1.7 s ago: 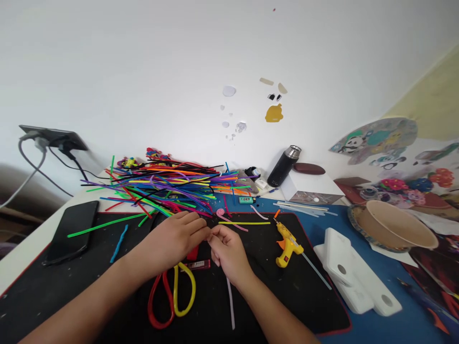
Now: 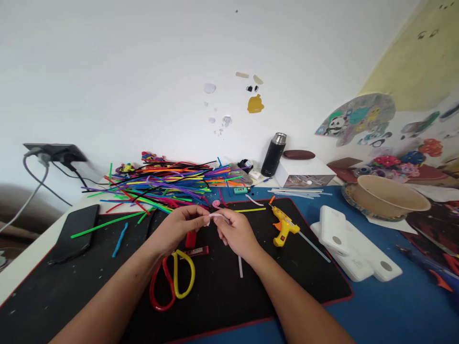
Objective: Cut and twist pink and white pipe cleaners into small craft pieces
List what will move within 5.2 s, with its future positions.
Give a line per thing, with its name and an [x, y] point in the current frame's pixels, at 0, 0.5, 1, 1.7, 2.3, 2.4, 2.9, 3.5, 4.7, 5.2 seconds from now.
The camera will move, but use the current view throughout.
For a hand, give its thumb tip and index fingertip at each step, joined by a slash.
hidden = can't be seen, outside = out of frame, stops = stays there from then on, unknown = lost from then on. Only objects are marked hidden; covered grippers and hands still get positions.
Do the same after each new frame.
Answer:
pale pinkish-white pipe cleaner: [221, 217] [212, 214] [210, 211] [215, 211] [222, 217] [226, 217] [216, 224] [216, 221] [212, 215] [208, 217]
left hand: [213, 217]/[210, 221] [211, 216]/[206, 219] [205, 208]/[203, 211] [211, 211]/[208, 215] [211, 211]/[207, 216] [212, 212]/[208, 217] [205, 205]/[201, 220] [212, 217]/[200, 225] [209, 209]/[204, 221] [208, 215]/[202, 221]

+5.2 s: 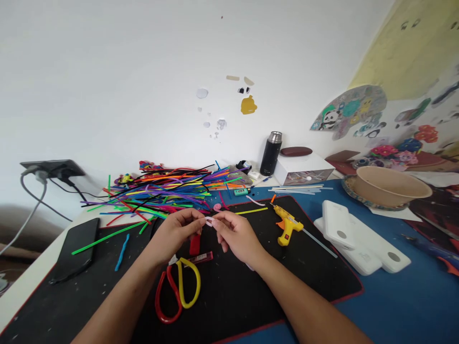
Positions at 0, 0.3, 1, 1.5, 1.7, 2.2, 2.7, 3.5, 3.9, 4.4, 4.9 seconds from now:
pale pinkish-white pipe cleaner: [210, 221] [213, 219] [211, 217] [212, 218] [212, 219] [230, 258] [213, 219] [239, 269] [243, 267] [243, 267] [242, 271]
left hand: [209, 219]/[204, 225] [210, 216]/[206, 222] [211, 217]/[208, 222] [211, 217]/[209, 223] [210, 217]/[208, 223] [211, 216]/[208, 222] [210, 216]/[207, 221] [214, 218]/[211, 224] [213, 220]/[214, 220] [212, 215]/[209, 224] [211, 218]/[208, 224]
right hand: [210, 220]/[209, 225] [212, 218]/[211, 227] [209, 220]/[206, 229] [209, 220]/[206, 231] [208, 220]/[207, 234] [207, 222]/[204, 234] [213, 216]/[209, 220] [214, 216]/[207, 227] [213, 218]/[209, 232] stops

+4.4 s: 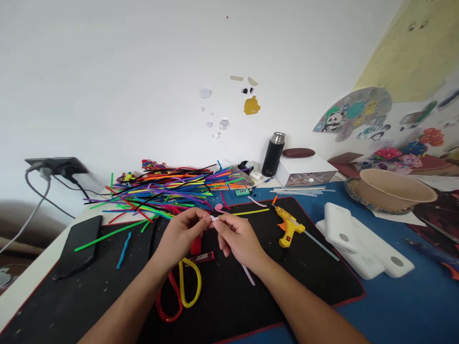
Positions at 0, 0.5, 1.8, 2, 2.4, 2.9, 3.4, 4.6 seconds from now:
pale pinkish-white pipe cleaner: [244, 268] [243, 272] [243, 272] [242, 273] [225, 259] [211, 225] [220, 223] [212, 219]
left hand: [214, 216]/[211, 224] [213, 218]/[210, 224] [215, 222]/[214, 226] [214, 220]/[212, 227] [210, 213]/[208, 221] [208, 220]/[211, 223] [218, 224]/[216, 232] [210, 215]/[208, 220]
right hand: [213, 220]/[211, 230] [211, 223]/[208, 232] [212, 221]/[207, 236] [211, 222]/[208, 237] [206, 228]/[205, 237] [210, 234]/[211, 243] [220, 217]/[218, 227] [210, 224]/[211, 235]

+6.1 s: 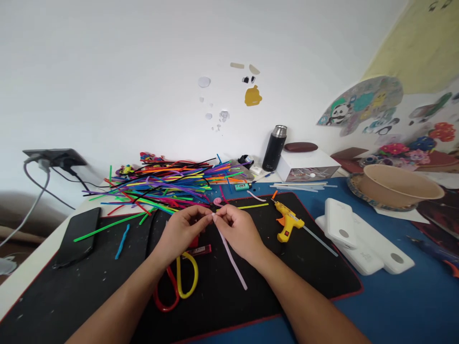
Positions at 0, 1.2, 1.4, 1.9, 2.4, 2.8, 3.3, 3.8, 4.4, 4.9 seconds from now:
pale pinkish-white pipe cleaner: [227, 250] [224, 245] [223, 246] [214, 250] [215, 251] [214, 252] [214, 247] stops

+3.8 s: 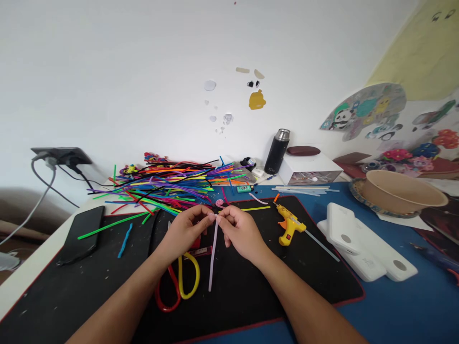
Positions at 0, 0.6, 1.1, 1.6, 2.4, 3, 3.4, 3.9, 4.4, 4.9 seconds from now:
left hand: [218, 216]/[214, 222] [217, 215]/[210, 226] [217, 214]/[210, 223] [217, 215]/[211, 225] [218, 213]/[210, 219] [213, 207]/[209, 221] [216, 213]/[211, 219] [211, 206]/[207, 215] [212, 207]/[207, 216] [216, 216]/[216, 217]
right hand: [215, 217]/[219, 222] [216, 219]/[217, 224] [214, 216]/[217, 222] [215, 219]/[218, 223] [213, 217]/[215, 222] [214, 216]/[217, 225] [213, 217]/[214, 224] [211, 218]/[215, 228] stops

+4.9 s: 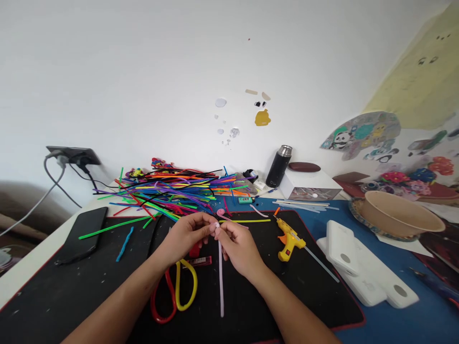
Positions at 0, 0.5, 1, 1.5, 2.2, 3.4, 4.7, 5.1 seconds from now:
pale pinkish-white pipe cleaner: [220, 266] [220, 264] [219, 265] [214, 265] [214, 266] [212, 262] [195, 254] [193, 251]
left hand: [219, 226]/[218, 226] [220, 224]/[217, 226] [218, 225]/[218, 224] [219, 224]/[217, 225] [216, 217]/[214, 226] [219, 224]/[212, 234] stops
right hand: [213, 228]/[216, 240] [214, 231]/[215, 241] [215, 232]/[216, 242] [214, 228]/[215, 240] [218, 224]/[218, 235] [216, 228]/[217, 238] [232, 226]/[230, 228] [228, 233]/[230, 232]

